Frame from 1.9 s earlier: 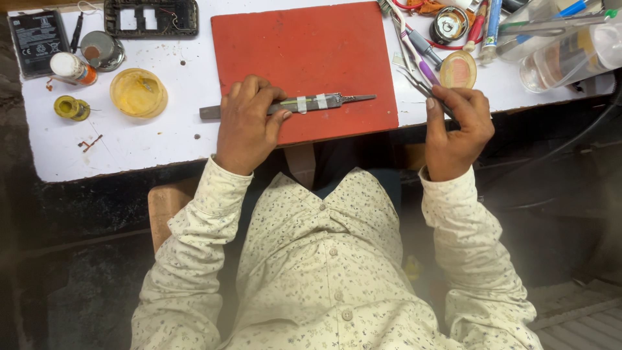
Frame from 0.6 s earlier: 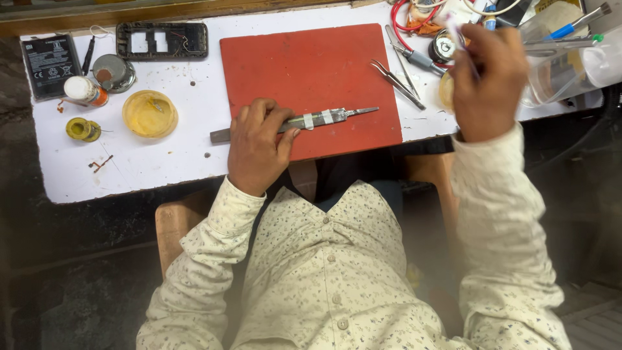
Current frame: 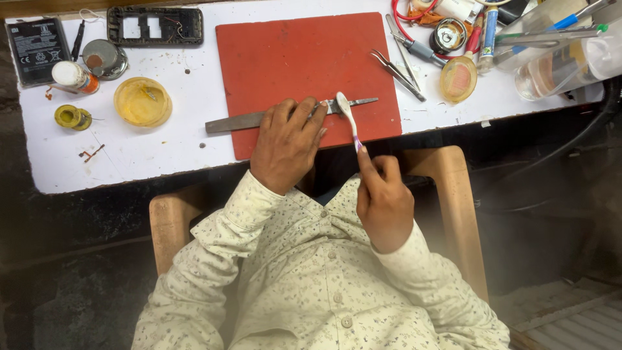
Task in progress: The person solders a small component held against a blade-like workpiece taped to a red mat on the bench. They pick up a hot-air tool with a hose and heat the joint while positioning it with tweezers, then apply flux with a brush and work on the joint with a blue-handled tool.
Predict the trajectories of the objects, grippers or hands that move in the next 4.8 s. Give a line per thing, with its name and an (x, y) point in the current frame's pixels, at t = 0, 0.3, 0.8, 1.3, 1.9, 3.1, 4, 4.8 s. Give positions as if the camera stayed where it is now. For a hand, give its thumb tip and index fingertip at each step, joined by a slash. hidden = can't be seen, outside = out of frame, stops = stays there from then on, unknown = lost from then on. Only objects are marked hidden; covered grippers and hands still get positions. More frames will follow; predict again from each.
white and purple toothbrush: (358, 144) (372, 125) (360, 143) (395, 134) (484, 106) (377, 138) (591, 149) hidden
right hand: (365, 177)/(360, 149) (377, 164)/(370, 134) (379, 171)/(370, 142) (394, 170)/(387, 141) (465, 144)/(489, 110) (385, 147)/(371, 117) outside unknown

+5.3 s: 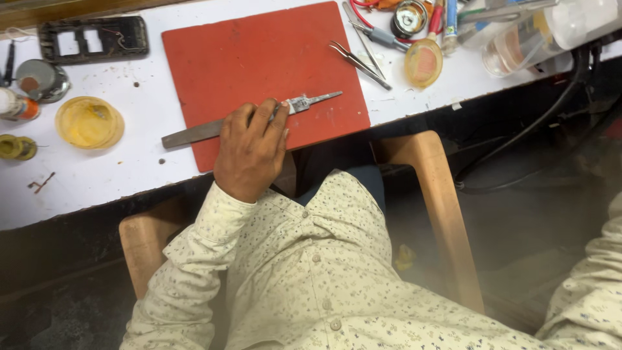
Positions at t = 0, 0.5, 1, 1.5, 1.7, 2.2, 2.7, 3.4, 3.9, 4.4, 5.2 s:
white and purple toothbrush: hidden (563, 124) (329, 225) (334, 149) (318, 145) (328, 141) (354, 135) (320, 136) (320, 139) (328, 140) (326, 137)

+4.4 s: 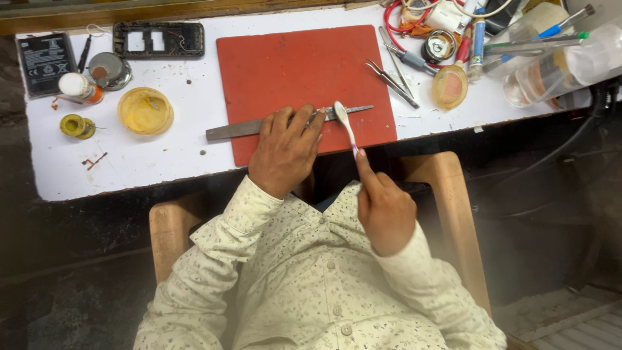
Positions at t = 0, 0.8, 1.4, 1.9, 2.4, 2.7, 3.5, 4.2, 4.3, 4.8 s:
white and purple toothbrush: (355, 150) (353, 147) (344, 145) (351, 146) (373, 145) (350, 147) (397, 138) (364, 153) stops
right hand: (368, 185)/(360, 151) (366, 184)/(357, 151) (357, 178)/(349, 146) (365, 175)/(357, 143) (386, 178)/(378, 148) (360, 181)/(353, 146) (403, 170)/(400, 142) (377, 184)/(367, 155) (380, 180)/(369, 152) (380, 180)/(370, 152)

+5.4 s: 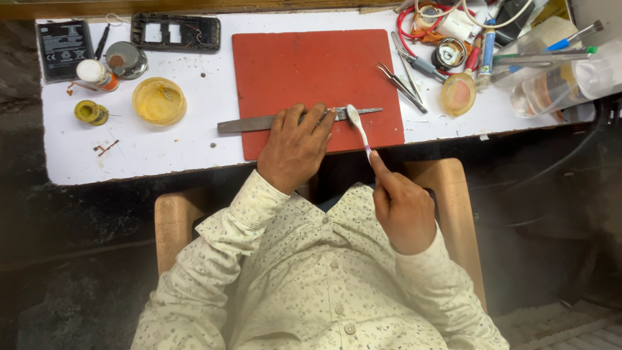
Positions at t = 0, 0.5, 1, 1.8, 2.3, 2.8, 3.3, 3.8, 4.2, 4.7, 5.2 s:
white and purple toothbrush: (368, 151) (364, 147) (367, 150) (531, 115) (510, 57) (498, 62) (482, 68) stops
orange cloth: (428, 35) (428, 35) (428, 35) (428, 35) (428, 35) (431, 37) (471, 19) (428, 131) (385, 123) (339, 110) (341, 114)
right hand: (383, 183)/(373, 153) (374, 183)/(368, 154) (374, 187)/(369, 154) (503, 121)/(517, 106) (481, 82)/(490, 65) (431, 43)/(437, 29) outside (442, 112)/(449, 94) (389, 129)/(390, 123) (348, 124)/(345, 110) (350, 122)/(347, 113)

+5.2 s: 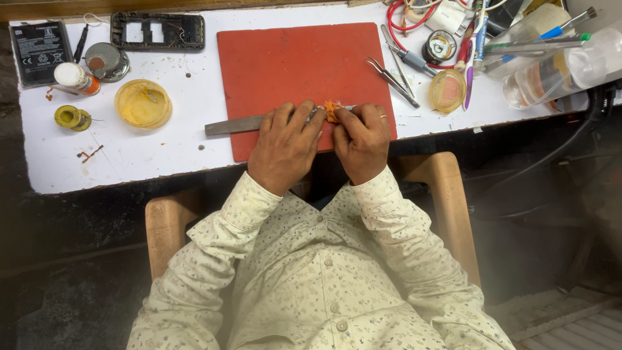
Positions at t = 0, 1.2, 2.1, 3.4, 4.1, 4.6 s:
orange cloth: (331, 111) (334, 111) (341, 107) (332, 115) (331, 114) (371, 132)
right hand: (341, 119)/(338, 110) (342, 118)/(340, 110) (351, 119)/(349, 107) (343, 120)/(339, 111) (344, 118)/(339, 109) (383, 129)/(374, 129)

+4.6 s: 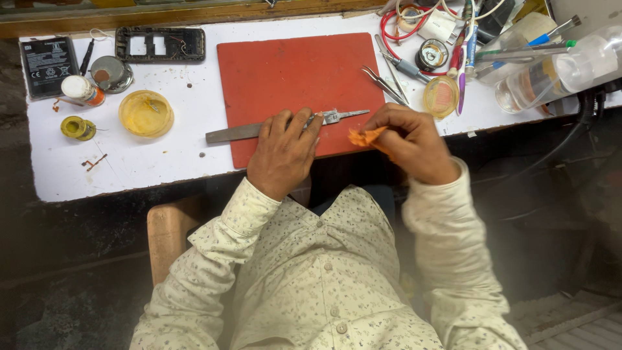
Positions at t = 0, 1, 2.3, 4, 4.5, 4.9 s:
orange cloth: (367, 137) (496, 23) stops
right hand: (379, 135)/(370, 135) (370, 200)/(363, 191) (357, 203)/(353, 193) unknown

